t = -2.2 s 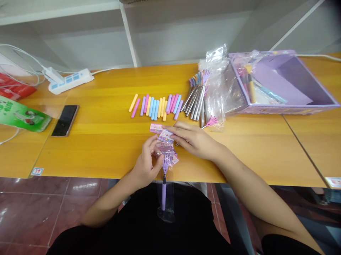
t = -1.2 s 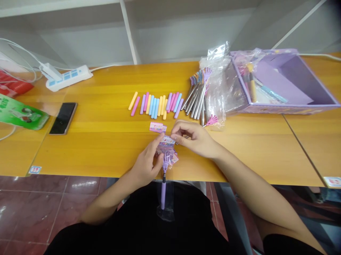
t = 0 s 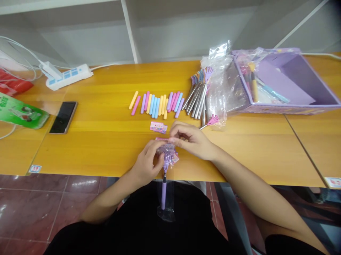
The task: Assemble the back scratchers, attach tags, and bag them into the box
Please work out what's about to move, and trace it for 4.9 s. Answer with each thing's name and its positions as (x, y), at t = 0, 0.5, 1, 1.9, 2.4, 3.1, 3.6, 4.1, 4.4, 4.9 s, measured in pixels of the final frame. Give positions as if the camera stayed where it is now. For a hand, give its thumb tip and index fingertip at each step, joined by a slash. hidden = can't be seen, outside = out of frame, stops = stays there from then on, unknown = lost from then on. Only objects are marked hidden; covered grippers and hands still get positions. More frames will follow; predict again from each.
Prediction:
purple back scratcher in clear bag: (165, 178) (165, 178) (165, 179) (165, 179) (161, 172) (302, 42) hidden hidden hidden hidden
pink and purple paper tag: (163, 140) (165, 143) (164, 145) (167, 147) (130, 140) outside hidden hidden hidden hidden
telescopic metal rod with pink claw: (202, 127) (202, 127) (202, 127) (202, 127) (202, 127) (202, 127) (202, 127) (202, 127) (202, 127) (196, 133)
left hand: (162, 154)/(168, 145) (161, 154)/(166, 151) (161, 150)/(150, 151) (164, 154)/(161, 144) (147, 148)/(129, 139) (149, 151)/(148, 145) (150, 152)/(153, 149) (120, 104)/(123, 100) (124, 107)/(122, 106) (133, 115)/(129, 109)
right hand: (168, 141)/(173, 142) (165, 149)/(166, 146) (162, 152)/(165, 152) (168, 156)/(165, 148) (164, 187)/(168, 175) (273, 69)/(303, 39) (269, 71)/(258, 69) (229, 96)/(223, 99) (220, 100)/(215, 102) (208, 121)/(214, 118)

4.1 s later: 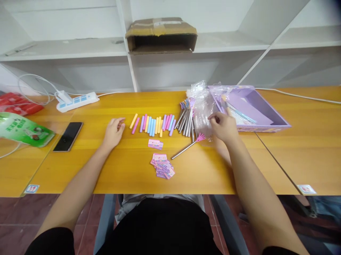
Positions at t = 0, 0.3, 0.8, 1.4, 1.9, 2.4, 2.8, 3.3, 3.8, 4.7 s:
pink handle sleeve: (135, 125) (135, 125) (135, 126) (131, 127) (134, 126) (139, 128) (143, 132) (143, 133) (143, 134) (140, 129)
telescopic metal rod with pink claw: (187, 147) (187, 147) (187, 148) (187, 145) (184, 141) (179, 129) (174, 131) (174, 131) (175, 133) (173, 129)
left hand: (124, 124)/(126, 120) (127, 127)/(125, 125) (135, 133)/(131, 128) (127, 129)/(128, 126) (126, 127)/(123, 125) (130, 131)/(128, 127) (133, 133)/(131, 130) (134, 134)/(132, 130) (134, 134)/(131, 131) (131, 131)/(128, 128)
right hand: (212, 118)/(207, 121) (205, 122)/(202, 123) (198, 138)/(203, 136) (200, 141)/(199, 138) (198, 137)/(197, 134) (193, 129)/(193, 127) (189, 131)/(188, 129) (191, 132)/(188, 130) (191, 132)/(187, 130) (191, 128)/(188, 129)

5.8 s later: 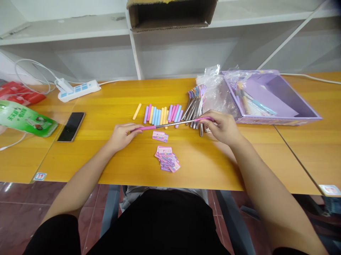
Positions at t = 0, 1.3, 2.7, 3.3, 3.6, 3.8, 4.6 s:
pink handle sleeve: (144, 128) (145, 128) (148, 131) (151, 133) stops
telescopic metal rod with pink claw: (180, 123) (176, 126) (174, 129) (173, 132) (171, 134) (170, 134) (168, 135)
left hand: (142, 131)/(145, 127) (141, 130)/(146, 127) (144, 133)/(150, 130) (147, 135)/(153, 133) stops
right hand: (200, 120)/(195, 122) (193, 126)/(188, 127) (188, 130)/(183, 131) (186, 132)/(181, 133) (183, 134)/(178, 135) (180, 135)/(176, 136) (177, 137)/(171, 137)

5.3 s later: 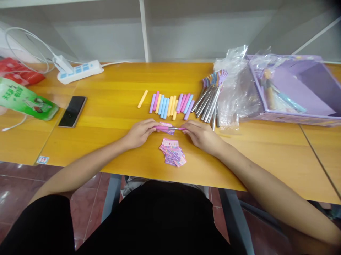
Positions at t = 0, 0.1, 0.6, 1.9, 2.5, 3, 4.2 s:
pink handle sleeve: (159, 127) (158, 127) (159, 130) hidden (117, 136) (156, 143) hidden
telescopic metal rod with pink claw: (174, 128) (173, 128) (174, 131) (197, 134) (189, 137) (181, 144) (184, 144)
left hand: (156, 128)/(164, 126) (156, 128)/(164, 126) (156, 133)/(159, 129) (106, 133)/(120, 130) (115, 138)/(121, 135) (153, 147)/(158, 143) (144, 146)/(161, 142)
right hand: (183, 131)/(178, 130) (183, 131)/(177, 131) (187, 133)/(181, 129) (284, 132)/(276, 127) (272, 138)/(264, 134) (205, 144)/(201, 144) (202, 137)/(201, 130)

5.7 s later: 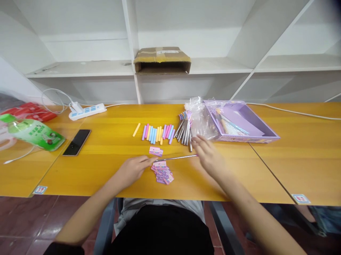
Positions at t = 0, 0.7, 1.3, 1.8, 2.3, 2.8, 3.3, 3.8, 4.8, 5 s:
pink handle sleeve: hidden hidden hidden (116, 156) (116, 155) (144, 155) (146, 142) (146, 146) (162, 142) (162, 145)
telescopic metal rod with pink claw: (177, 158) (167, 165) (174, 154) (180, 155) (184, 154) (170, 151) (159, 136) (154, 132) (170, 129) (172, 132)
clear plastic packaging bag: hidden hidden hidden hidden hidden hidden hidden (199, 122) (164, 123) (166, 125)
left hand: (144, 165)/(158, 159) (155, 169)/(165, 164) (125, 160)/(141, 154) (116, 158)/(121, 150) (116, 158)/(118, 155) (146, 158)/(147, 155) (150, 144)/(152, 138) (149, 145)/(147, 141) (166, 148)/(166, 150) (166, 153)/(165, 156)
right hand: (198, 152)/(188, 145) (169, 157)/(164, 150) (206, 147)/(198, 148) (245, 152)/(232, 150) (252, 148)/(241, 148) (194, 144)/(186, 146) (179, 136)/(175, 131) (194, 130)/(202, 123) (169, 140)/(168, 144) (169, 139)/(166, 144)

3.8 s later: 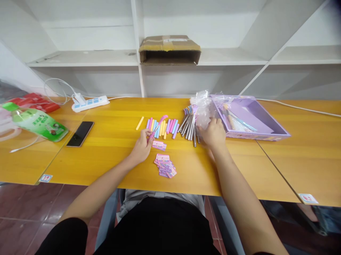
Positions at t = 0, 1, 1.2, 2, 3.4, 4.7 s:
pink handle sleeve: (150, 140) (166, 136) (166, 139) (183, 144) (170, 139) (162, 140)
telescopic metal rod with pink claw: (158, 125) (175, 123) (177, 126) (177, 134) (153, 128) (148, 125)
clear plastic packaging bag: (205, 117) (169, 117) (171, 119) (141, 118) (142, 121) (146, 122)
left hand: (152, 138)/(151, 134) (170, 142)/(170, 144) (170, 147)/(169, 150) (154, 125)/(153, 130) (143, 120)/(144, 123) (165, 141)/(163, 138)
right hand: (199, 125)/(208, 118) (174, 134)/(172, 138) (174, 133)/(170, 138) (181, 137)/(178, 145) (174, 149)/(169, 139) (168, 149)/(173, 145)

